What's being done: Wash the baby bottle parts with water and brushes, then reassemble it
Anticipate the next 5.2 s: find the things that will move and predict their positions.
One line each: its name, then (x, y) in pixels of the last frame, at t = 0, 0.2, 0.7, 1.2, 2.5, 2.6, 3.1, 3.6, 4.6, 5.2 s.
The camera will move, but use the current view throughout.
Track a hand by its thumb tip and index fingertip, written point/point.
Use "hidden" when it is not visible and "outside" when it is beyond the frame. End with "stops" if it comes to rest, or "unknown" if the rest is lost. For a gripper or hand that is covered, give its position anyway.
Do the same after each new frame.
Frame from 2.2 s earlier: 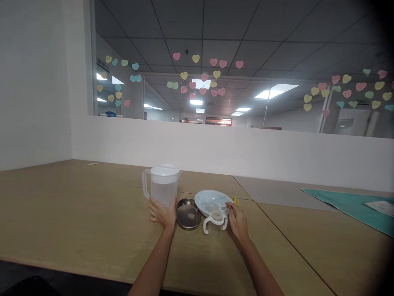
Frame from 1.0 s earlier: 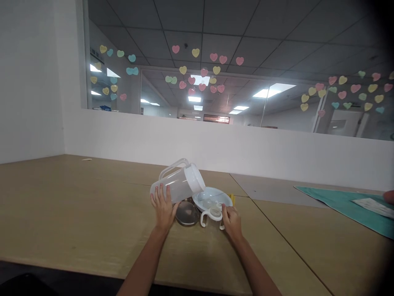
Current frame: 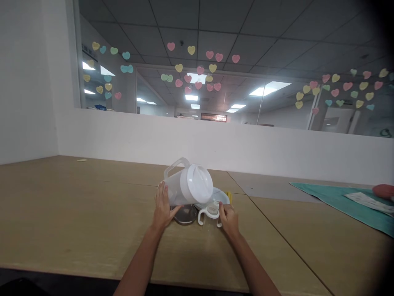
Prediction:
translucent plastic pitcher with white lid: (188, 186) (190, 190) (168, 179) (154, 183) (159, 187) stops
yellow sponge brush with green handle: (230, 197) (230, 197) (230, 197) (230, 197) (230, 197) (230, 197) (233, 201) (235, 197) (217, 189) (209, 195)
clear silicone nipple: hidden hidden hidden hidden hidden hidden (203, 199) (189, 197) (190, 198) (193, 192)
left hand: (181, 203)/(167, 185) (182, 205)/(172, 187) (172, 196)/(151, 186) (163, 193)/(140, 191) (205, 198)/(206, 201) (206, 201)/(206, 205) (205, 202)/(204, 200) (195, 198)/(193, 197) (198, 197)/(195, 195) (195, 195)/(193, 194)
right hand: (220, 203)/(221, 216) (220, 203)/(221, 216) (220, 203)/(220, 215) (220, 203)/(220, 215) (227, 212)/(230, 208) (226, 213)/(228, 209) (229, 211)/(230, 205) (235, 204)/(233, 202) (223, 201)/(223, 204) (223, 200)/(222, 202)

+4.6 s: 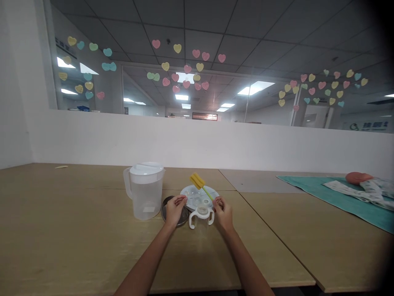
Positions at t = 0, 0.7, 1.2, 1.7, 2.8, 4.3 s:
yellow sponge brush with green handle: (204, 189) (198, 197) (204, 196) (208, 195) (208, 197) (210, 191)
clear silicone nipple: (180, 200) (183, 193) (175, 191) (176, 198) hidden hidden
clear dome bottle cap: (191, 202) (191, 202) (191, 202) hidden (186, 196) (176, 193)
left hand: (188, 198)/(186, 197) (186, 196)/(184, 195) (178, 191)/(177, 191) (178, 199)/(179, 199) (194, 200)/(196, 202) (177, 196)/(175, 184)
right hand: (214, 200)/(214, 203) (214, 199)/(213, 201) (228, 193)/(224, 199) (227, 193)/(223, 198) (227, 194)/(221, 200) (234, 193)/(227, 198)

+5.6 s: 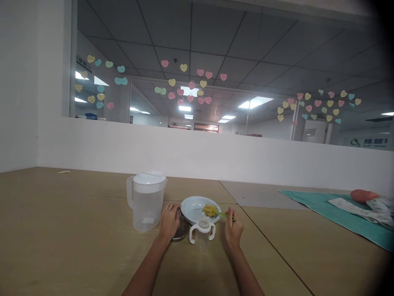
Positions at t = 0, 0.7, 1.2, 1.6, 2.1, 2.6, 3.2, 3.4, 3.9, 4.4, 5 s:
yellow sponge brush with green handle: (218, 213) (212, 215) (213, 214) (212, 209) (209, 212) (214, 214) (220, 213) (220, 212) (216, 214) (210, 216) (212, 210)
small bottle straw with white weight: hidden hidden (193, 214) (189, 210) (190, 208) (174, 213) hidden hidden hidden hidden hidden
left hand: (176, 211)/(182, 207) (192, 217)/(195, 216) (198, 216)/(199, 219) (190, 212)/(191, 211) (189, 211)/(190, 207) (173, 213)/(175, 215) (172, 219)/(176, 215) (172, 220)/(176, 216) (181, 214)/(184, 213) (192, 218)/(194, 214) (192, 218)/(191, 209)
right hand: (231, 209)/(226, 214) (237, 208)/(229, 216) (237, 209)/(230, 216) (239, 208)/(232, 215) (236, 206)/(228, 212) (242, 210)/(235, 216) (242, 211)/(233, 215) (243, 211)/(234, 215) (236, 209)/(228, 215) stops

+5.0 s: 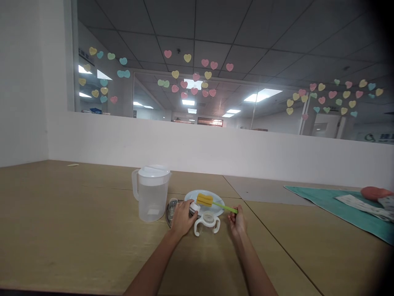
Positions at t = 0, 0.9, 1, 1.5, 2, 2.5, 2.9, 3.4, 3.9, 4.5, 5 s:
white bottle collar ring: (195, 206) (182, 202) (179, 204) (177, 212) (176, 211) (179, 210) (178, 207) (178, 207) (179, 206) (178, 211) (175, 213)
left hand: (195, 211)/(195, 202) (183, 207)/(181, 203) (180, 208)/(178, 204) (177, 207)/(175, 208) (173, 209)/(174, 205) (176, 207)/(177, 206) (179, 207)/(177, 206) (179, 209)/(176, 206) (177, 210)/(177, 204) (178, 212)/(178, 206) (215, 225)/(214, 209)

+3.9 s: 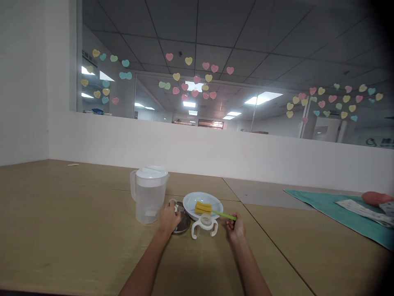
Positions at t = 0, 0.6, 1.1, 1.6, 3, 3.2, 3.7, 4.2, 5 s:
clear baby bottle with white handles: (205, 227) (205, 227) (211, 227) (211, 227) (195, 212) (196, 216) (199, 216) (210, 233) (202, 228)
yellow sponge brush with green handle: (214, 211) (214, 211) (214, 209) (216, 208) (215, 210) (221, 215) (238, 205) (230, 210) (215, 219)
white bottle collar ring: (176, 208) (176, 213) (170, 215) stops
left hand: (175, 212)/(175, 206) (176, 214)/(175, 208) (212, 228)/(211, 211) (215, 233)/(208, 216) (199, 220)/(204, 215) (199, 222)/(204, 215) (201, 223)/(196, 208) (213, 242)/(214, 226) (178, 208)/(182, 207)
right hand: (236, 213)/(232, 215) (236, 212)/(232, 216) (236, 212)/(233, 216) (237, 212)/(234, 216) (238, 203)/(231, 210) (247, 209)/(239, 214) (249, 219)/(248, 219) unknown

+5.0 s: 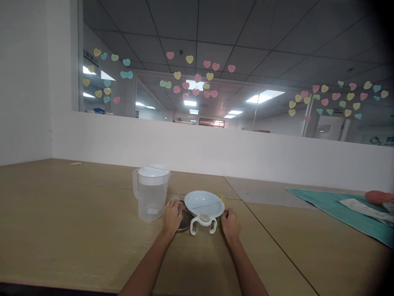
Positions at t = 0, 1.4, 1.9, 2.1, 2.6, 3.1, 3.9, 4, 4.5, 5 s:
thin wire straw brush: (212, 204) (212, 204) (210, 204) (210, 203) (208, 203) (201, 198) (185, 205) (185, 204) (181, 208) (184, 202)
clear silicone nipple: hidden (180, 190) (190, 203) (194, 207) (194, 214) (192, 206) (192, 209) (192, 208) (193, 211) (196, 214)
left hand: (180, 206)/(183, 205) (182, 201)/(184, 194) (193, 212)/(196, 202) (192, 213)/(199, 207) (195, 210)/(194, 210) (194, 208)/(195, 208) (193, 208)/(197, 207) (193, 207)/(197, 208) (193, 209)/(198, 211) (195, 212)/(199, 214)
right hand: (225, 213)/(223, 213) (217, 200)/(217, 198) unknown

